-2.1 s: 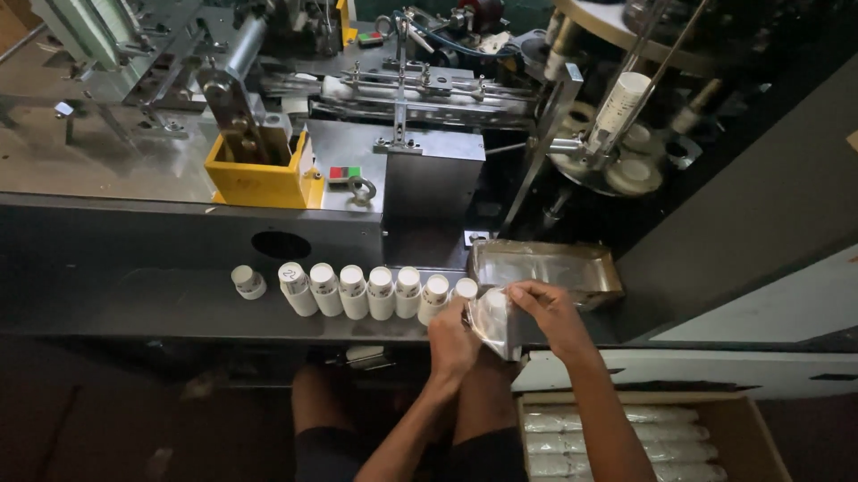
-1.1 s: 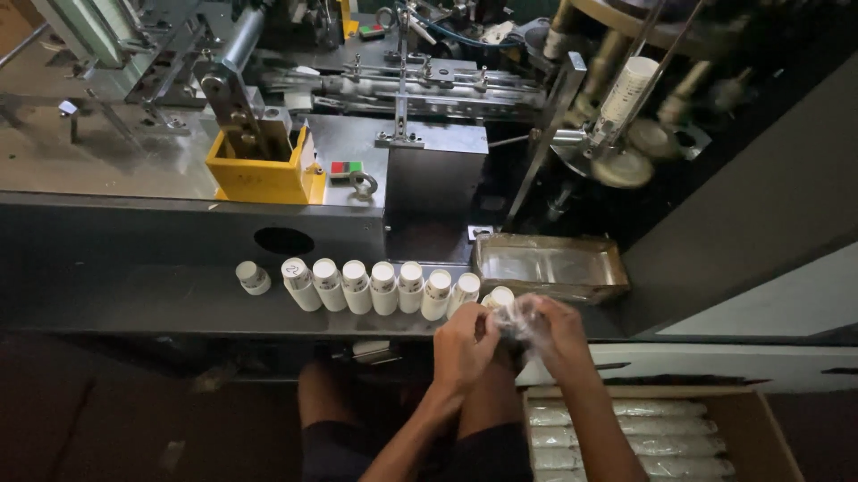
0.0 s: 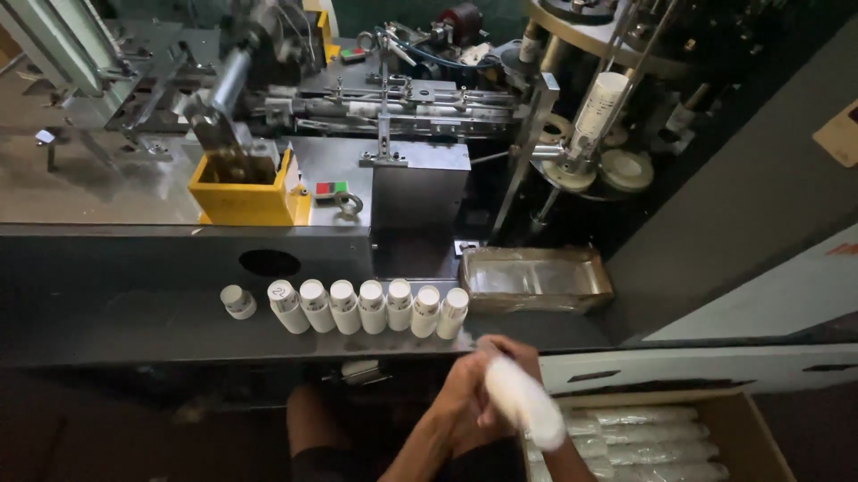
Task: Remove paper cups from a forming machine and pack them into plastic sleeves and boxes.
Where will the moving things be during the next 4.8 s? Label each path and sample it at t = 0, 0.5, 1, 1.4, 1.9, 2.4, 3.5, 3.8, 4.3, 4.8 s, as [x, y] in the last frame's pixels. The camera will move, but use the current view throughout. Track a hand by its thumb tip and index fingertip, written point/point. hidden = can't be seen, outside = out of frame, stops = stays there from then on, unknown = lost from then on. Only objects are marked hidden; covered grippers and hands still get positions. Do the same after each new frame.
stack of white paper cups: [523, 400] [522, 425] hidden hidden hidden hidden hidden hidden hidden hidden
stack of white paper cups: [453, 313] [453, 313] [453, 313] [453, 313] [453, 313] [453, 313] [463, 342] [492, 430] hidden hidden
clear plastic sleeve: [520, 398] [522, 426] hidden hidden hidden hidden hidden hidden hidden hidden
clear plastic sleeve: hidden hidden hidden [521, 275] [488, 366] [426, 426] [472, 340] [492, 425] hidden hidden
left hand: [481, 356]/[497, 371] [504, 411]/[502, 393] [483, 409]/[480, 384] [444, 371]/[433, 339] [458, 379]/[452, 393] [453, 377]/[439, 386] [434, 343]/[440, 341] [464, 363]/[473, 366] [472, 376]/[468, 364] [483, 396]/[482, 383]
right hand: [493, 363]/[491, 351] [503, 429]/[502, 388] [512, 281]/[518, 282] [533, 288]/[523, 283] [477, 399]/[476, 373] [447, 425]/[442, 420] [471, 349]/[467, 335] [474, 353]/[460, 359] [546, 416]/[533, 393] [535, 272]/[534, 275]

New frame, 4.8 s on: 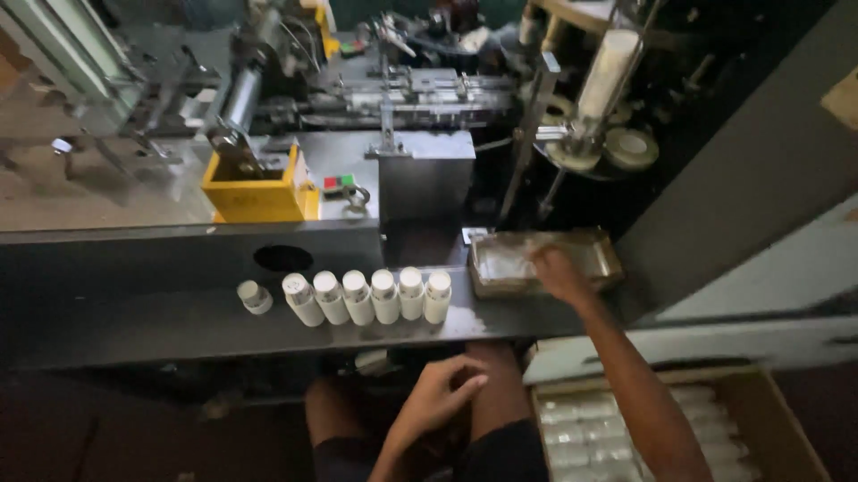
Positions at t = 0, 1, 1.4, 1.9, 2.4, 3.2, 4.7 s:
stack of white paper cups: [437, 297] [437, 297] [437, 297] [437, 297] [446, 321] [502, 381] hidden
clear plastic sleeve: [520, 261] [458, 365] [438, 391] [455, 345] [449, 319] [507, 381] hidden
left hand: [484, 380]/[483, 367] [441, 345]/[437, 367] [439, 341]/[432, 352] [416, 301]/[419, 303] [430, 331]/[426, 332] [483, 365]/[479, 357] [422, 354]/[422, 376]
right hand: [529, 258]/[529, 261] [482, 351]/[480, 332] [460, 394]/[445, 379] [450, 283]/[440, 286] [460, 320]/[454, 315] [478, 383]/[483, 359] [453, 366]/[451, 349]

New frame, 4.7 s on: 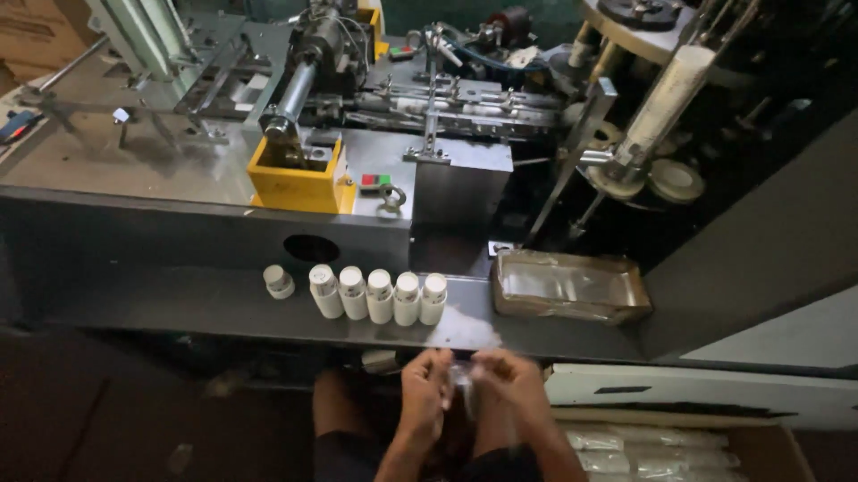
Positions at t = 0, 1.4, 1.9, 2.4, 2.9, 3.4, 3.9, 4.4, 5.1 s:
stack of white paper cups: [433, 300] [462, 319] [485, 410] hidden hidden hidden hidden hidden hidden
stack of white paper cups: [408, 299] [408, 299] [408, 299] [408, 299] [408, 299] [408, 299] [408, 299] [408, 299] [442, 322]
clear plastic sleeve: [463, 383] [470, 316] [492, 403] hidden hidden hidden hidden hidden hidden
clear plastic sleeve: hidden hidden hidden hidden [554, 281] [494, 342] [456, 375] [441, 396] [442, 324]
left hand: [450, 354]/[447, 375] [439, 324]/[435, 326] [471, 344]/[471, 347] [485, 369]/[484, 363] [472, 390]/[473, 379] [464, 339]/[461, 348] [445, 346]/[441, 371] [425, 330]/[431, 338] [413, 328]/[416, 335]
right hand: [480, 370]/[479, 352] [473, 317]/[471, 310] [475, 357]/[464, 355] [560, 411]/[547, 391] [568, 269]/[565, 278] [511, 330]/[509, 312] [481, 363]/[467, 354] [466, 321]/[464, 334] [447, 331]/[443, 318]

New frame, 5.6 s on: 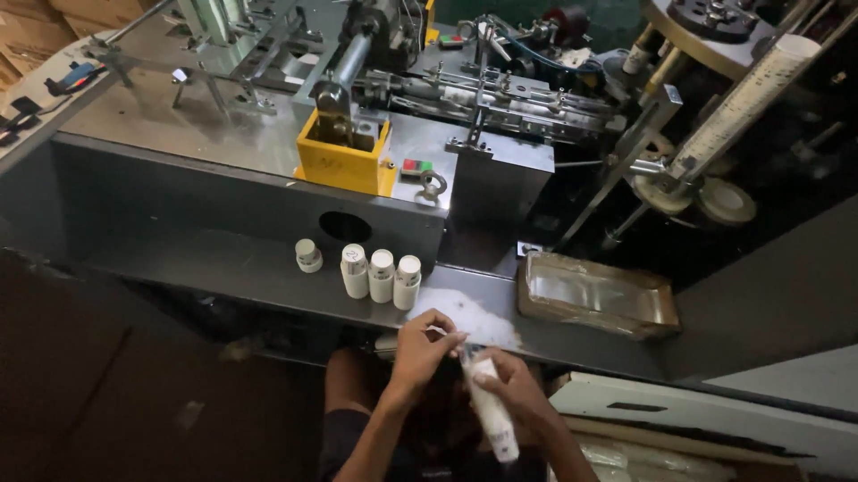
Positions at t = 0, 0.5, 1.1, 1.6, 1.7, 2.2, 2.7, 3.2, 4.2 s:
stack of white paper cups: [406, 283] [406, 283] [406, 283] [406, 283] [406, 283] [406, 283] [406, 283] [445, 306] hidden
clear plastic sleeve: hidden hidden [559, 271] [472, 351] [475, 374] [447, 398] [433, 313] [458, 297] hidden
left hand: [470, 342]/[465, 341] [485, 384]/[485, 369] [470, 356]/[466, 334] [464, 345]/[458, 360] [454, 341]/[450, 362] [448, 359]/[437, 366] [386, 283]/[386, 283] [412, 316]/[414, 318] [478, 353]/[476, 346]
right hand: [486, 367]/[475, 363] [556, 392]/[548, 377] [564, 275]/[557, 273] [485, 364]/[485, 337] [485, 357]/[483, 340] [453, 390]/[456, 393] [416, 264]/[409, 264] [451, 311]/[448, 297] [552, 342]/[551, 336]

